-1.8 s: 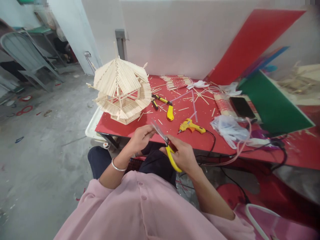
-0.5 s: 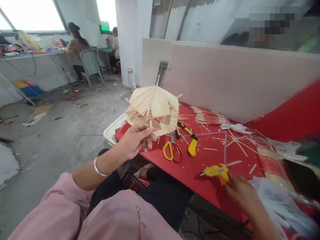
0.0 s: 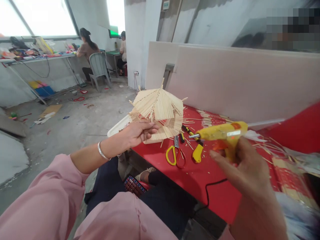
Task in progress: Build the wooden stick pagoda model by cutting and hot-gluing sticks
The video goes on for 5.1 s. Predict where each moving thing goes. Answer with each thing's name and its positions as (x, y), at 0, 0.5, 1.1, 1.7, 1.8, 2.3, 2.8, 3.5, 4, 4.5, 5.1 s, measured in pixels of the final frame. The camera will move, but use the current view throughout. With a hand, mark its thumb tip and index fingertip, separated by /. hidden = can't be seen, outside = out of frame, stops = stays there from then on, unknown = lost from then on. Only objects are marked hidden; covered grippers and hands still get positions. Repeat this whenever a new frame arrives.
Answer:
yellow hot glue gun: (224, 134) (193, 103) (185, 98) (186, 98) (185, 99) (178, 99) (199, 118) (189, 100) (172, 94) (168, 93) (169, 93)
short wooden stick: (151, 119) (153, 119) (153, 118) (152, 119) (153, 119) (161, 126) (167, 125) (151, 122) (152, 118) stops
left hand: (154, 124)/(156, 124) (153, 121)/(156, 121) (152, 121)/(154, 121) (151, 124)/(152, 124) (150, 123)/(152, 124) (160, 130)/(157, 128) (174, 127)/(170, 127) (152, 128)/(149, 126) (155, 123)/(152, 121) stops
right hand: (209, 149)/(222, 150) (184, 122)/(195, 119) (179, 117)/(189, 111) (178, 118)/(191, 116) (178, 118)/(189, 117) (168, 118)/(171, 113) (174, 125)/(183, 113) (180, 113)/(195, 97) (179, 106)/(183, 95) (180, 104)/(180, 98) (180, 104)/(179, 97)

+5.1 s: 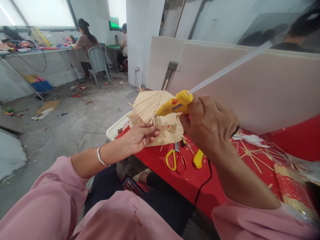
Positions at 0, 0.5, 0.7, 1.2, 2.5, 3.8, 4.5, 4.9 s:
yellow hot glue gun: (177, 105) (178, 106) (179, 107) (181, 112) (177, 105) (179, 104) (180, 104) (187, 102)
right hand: (185, 110)/(184, 102) (186, 111)/(185, 107) (188, 113)/(186, 107) (189, 117)/(189, 106) (186, 111)/(185, 104) (188, 110)/(187, 106) (187, 110)/(189, 106) (190, 111)/(196, 103)

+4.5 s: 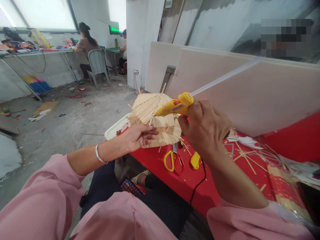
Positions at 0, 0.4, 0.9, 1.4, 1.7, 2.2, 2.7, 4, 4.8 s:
yellow hot glue gun: (177, 106) (185, 104) (229, 172) (213, 190) stops
yellow utility knife: (195, 160) (195, 160) (195, 160) (195, 160) (195, 160) (195, 160) (205, 169) (204, 162) (204, 162)
short wooden stick: hidden hidden hidden hidden hidden (186, 147) (188, 149) (165, 165) (169, 160)
left hand: (152, 129)/(156, 128) (151, 130)/(155, 128) (159, 172)/(156, 176) (177, 156)/(180, 156) (173, 155)/(177, 155) (174, 157)/(179, 157) (172, 157)/(177, 157) (165, 168)/(161, 168) (169, 161)/(167, 162)
right hand: (184, 112)/(186, 108) (187, 113)/(192, 106) (225, 181)/(239, 184) (214, 179)/(212, 175) (188, 150)/(185, 147) (193, 148)/(190, 149) (194, 155)/(192, 155) (165, 167)/(163, 167) (210, 183)/(209, 178)

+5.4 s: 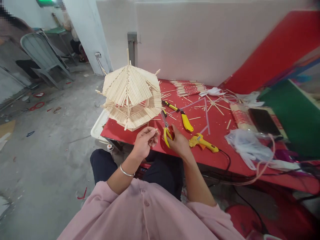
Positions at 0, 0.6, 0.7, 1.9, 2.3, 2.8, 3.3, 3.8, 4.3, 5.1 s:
yellow and red handled scissors: (167, 129) (175, 142) (174, 141) (169, 135) (161, 130) stops
short wooden stick: (156, 131) (169, 127) (169, 126) (167, 130) (161, 136) (148, 127) hidden hidden hidden hidden
short wooden stick: hidden hidden hidden hidden hidden hidden hidden hidden (178, 94) (126, 123)
left hand: (157, 129)/(156, 132) (174, 125)/(167, 129) (174, 125)/(168, 128) (170, 128)/(165, 132) (165, 136)/(162, 136) (154, 133)/(155, 132) (153, 130)/(154, 132) (161, 133)/(166, 130) (169, 138)/(173, 135) (125, 118)/(123, 124)
right hand: (165, 135)/(172, 125) (168, 144)/(168, 140) (169, 143)/(168, 140) (168, 138)/(172, 134) (162, 135)/(167, 128) (163, 133)/(160, 128) unknown

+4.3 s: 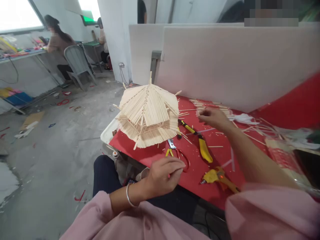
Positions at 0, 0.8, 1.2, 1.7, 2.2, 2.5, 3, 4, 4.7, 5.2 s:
yellow and red handled scissors: (174, 152) (174, 152) (174, 152) (171, 149) (187, 173) (181, 176) stops
short wooden stick: (197, 116) (136, 146) (173, 161) (180, 156) (173, 152) (176, 156) (180, 157) (178, 156) (178, 154) (176, 154)
left hand: (182, 170)/(188, 168) (137, 142)/(133, 145) (175, 163)/(167, 159) (183, 157)/(177, 154) (178, 151)/(171, 153) (180, 155)/(173, 155) (184, 159)/(177, 157) (183, 157)/(177, 157) (183, 154)/(177, 156) (183, 155)/(176, 158)
right hand: (195, 115)/(195, 116) (142, 150)/(137, 144) (196, 168)/(192, 157) (175, 159)/(177, 150) (175, 174)/(185, 159) (176, 178)/(180, 164) (176, 179)/(179, 165) (174, 177)/(178, 165) (175, 177)/(178, 165) (174, 178)/(176, 167)

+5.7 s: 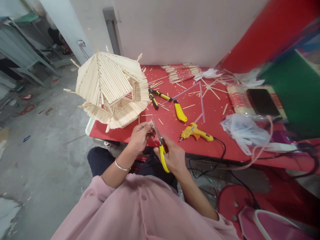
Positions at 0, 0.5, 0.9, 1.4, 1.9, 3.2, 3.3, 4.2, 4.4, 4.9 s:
yellow and red handled scissors: (162, 142) (161, 143) (161, 129) (158, 127) (154, 127) stops
short wooden stick: (151, 123) (150, 124) (151, 124) (148, 128) (150, 123) (123, 122) (111, 121) (103, 105) (103, 102) (104, 102)
left hand: (156, 120)/(152, 130) (155, 120)/(150, 130) (153, 123)/(150, 125) (151, 127)/(148, 127) (153, 123)/(150, 123) (119, 125)/(123, 131) (110, 124)/(114, 133) (104, 108)/(102, 118) (106, 108)/(104, 112) (109, 103)/(104, 111)
right hand: (155, 145)/(157, 136) (154, 145)/(157, 137) (159, 132)/(165, 125) (157, 131)/(163, 124) (168, 125)/(167, 121) (130, 130)/(124, 119) (117, 128)/(110, 119) (108, 108)/(102, 101) (108, 103)/(106, 96) (110, 102)/(104, 97)

